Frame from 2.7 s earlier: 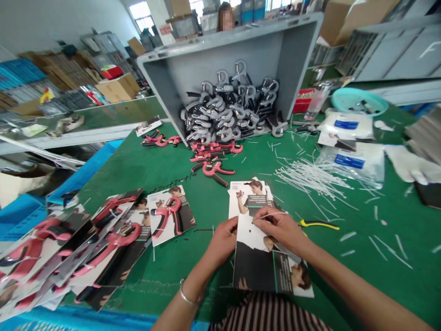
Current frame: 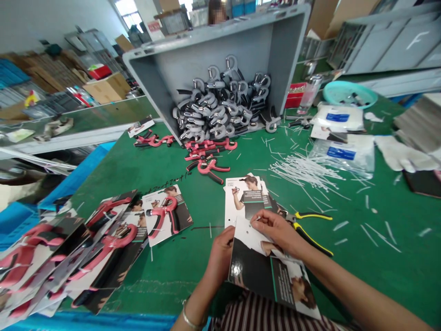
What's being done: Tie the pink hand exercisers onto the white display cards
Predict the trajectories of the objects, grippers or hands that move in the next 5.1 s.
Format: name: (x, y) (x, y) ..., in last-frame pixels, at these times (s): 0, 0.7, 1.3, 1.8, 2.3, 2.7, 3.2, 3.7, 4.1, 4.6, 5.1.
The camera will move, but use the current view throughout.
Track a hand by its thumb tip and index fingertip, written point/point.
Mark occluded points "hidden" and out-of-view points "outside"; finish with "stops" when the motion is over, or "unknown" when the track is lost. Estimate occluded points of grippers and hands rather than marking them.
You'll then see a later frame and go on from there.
white and black display card: (269, 267) (267, 265) (273, 270) (268, 277) (268, 266) (262, 245) (263, 246) (269, 256) (268, 260) (271, 264) (272, 269)
white zip tie: (249, 222) (249, 226) (250, 228) (248, 232) (250, 227) (246, 226) (250, 225) hidden hidden hidden hidden
left hand: (246, 238)/(249, 238) (244, 231)/(241, 219) (246, 236)/(243, 220) (245, 242)/(244, 229) (240, 233)/(238, 222) (234, 227)/(229, 217) (236, 228)/(229, 214) (242, 231)/(237, 217) (243, 233)/(237, 219) (244, 235)/(239, 221) (245, 238)/(242, 226)
right hand: (253, 223)/(253, 223) (255, 229)/(254, 229) (254, 231)/(253, 230) (253, 237)/(253, 233) (258, 227)/(256, 227) (265, 226)/(261, 225) (259, 231)/(254, 225) (251, 238)/(246, 237) (252, 236)/(250, 239) (251, 244)/(251, 249) (250, 258)/(253, 265)

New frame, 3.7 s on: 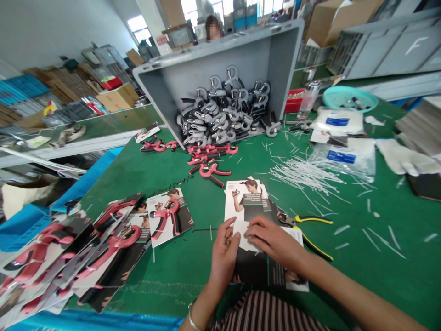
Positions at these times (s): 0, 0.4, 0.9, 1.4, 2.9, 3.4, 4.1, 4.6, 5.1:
white and black display card: (266, 257) (266, 261) (268, 265) (269, 270) (252, 219) (252, 220) (255, 223) stops
pink hand exerciser: (212, 172) (212, 172) (212, 172) (212, 172) (212, 172) (202, 158) (253, 213) stops
white zip tie: hidden hidden hidden hidden (227, 221) (234, 230) hidden hidden (253, 208)
left hand: (241, 232)/(236, 219) (241, 234)/(237, 221) (242, 236)/(238, 223) (243, 240)/(241, 228) (236, 225)/(235, 227) (223, 228)/(228, 231) (243, 216)/(245, 209) (250, 204)/(254, 200) (254, 209)/(257, 209)
right hand: (250, 239)/(244, 239) (250, 238)/(249, 241) (249, 246)/(250, 251) (248, 259)/(251, 267) (237, 172)/(234, 174) (209, 165)/(213, 168) (264, 207)/(269, 219) (258, 220)/(255, 222) (255, 209)/(258, 212)

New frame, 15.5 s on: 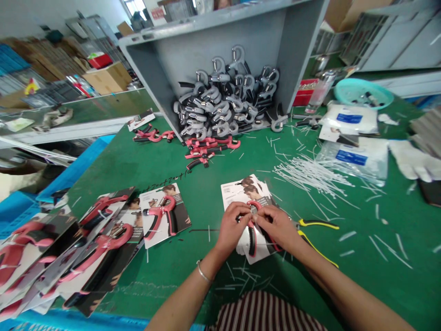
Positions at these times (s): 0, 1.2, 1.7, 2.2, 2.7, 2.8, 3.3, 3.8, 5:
white and black display card: (255, 227) (254, 227) (253, 229) (251, 221) (251, 222) (250, 218) (252, 220) stops
left hand: (251, 215)/(253, 215) (251, 211)/(253, 214) (245, 211)/(246, 205) (254, 216)/(254, 220) (253, 229)/(256, 224) (250, 227)/(253, 218) (253, 219)/(253, 220) (250, 243)/(240, 225) (248, 240)/(250, 240)
right hand: (255, 215)/(258, 224) (256, 218)/(255, 222) (257, 219)/(257, 218) (257, 215)/(255, 214) (254, 214)/(253, 212) (255, 215)/(254, 212) (256, 214)/(254, 211) (259, 224)/(255, 222) (260, 240)/(261, 245)

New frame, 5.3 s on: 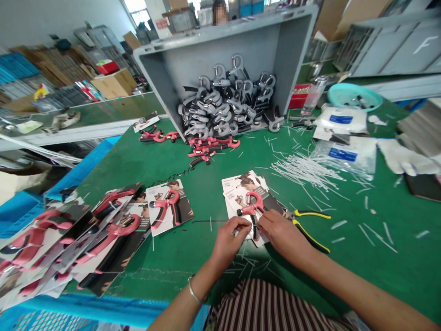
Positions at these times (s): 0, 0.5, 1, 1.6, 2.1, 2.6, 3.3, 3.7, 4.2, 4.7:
pink hand exerciser: (253, 209) (252, 208) (252, 208) (253, 206) (251, 207) (256, 217) (258, 219) (260, 218) (257, 218) (262, 217)
yellow and black cutting pliers: (296, 218) (296, 218) (296, 218) (296, 218) (297, 224) (285, 243) (282, 235) (280, 233) (277, 234) (289, 227)
left hand: (249, 228)/(251, 227) (249, 228)/(250, 231) (248, 230)/(249, 232) (240, 224)/(241, 217) (245, 216)/(245, 210) (251, 228)/(245, 215) (253, 233)/(250, 217) (255, 234)/(253, 218) (251, 229)/(247, 217) (256, 226)/(252, 216)
right hand: (261, 226)/(260, 229) (254, 229)/(257, 231) (255, 229)/(255, 231) (267, 222)/(265, 221) (306, 237)/(304, 235) (297, 262)/(284, 255) (295, 250)/(290, 249) (291, 247)/(290, 249) (288, 252)/(286, 247) (294, 238)/(295, 243)

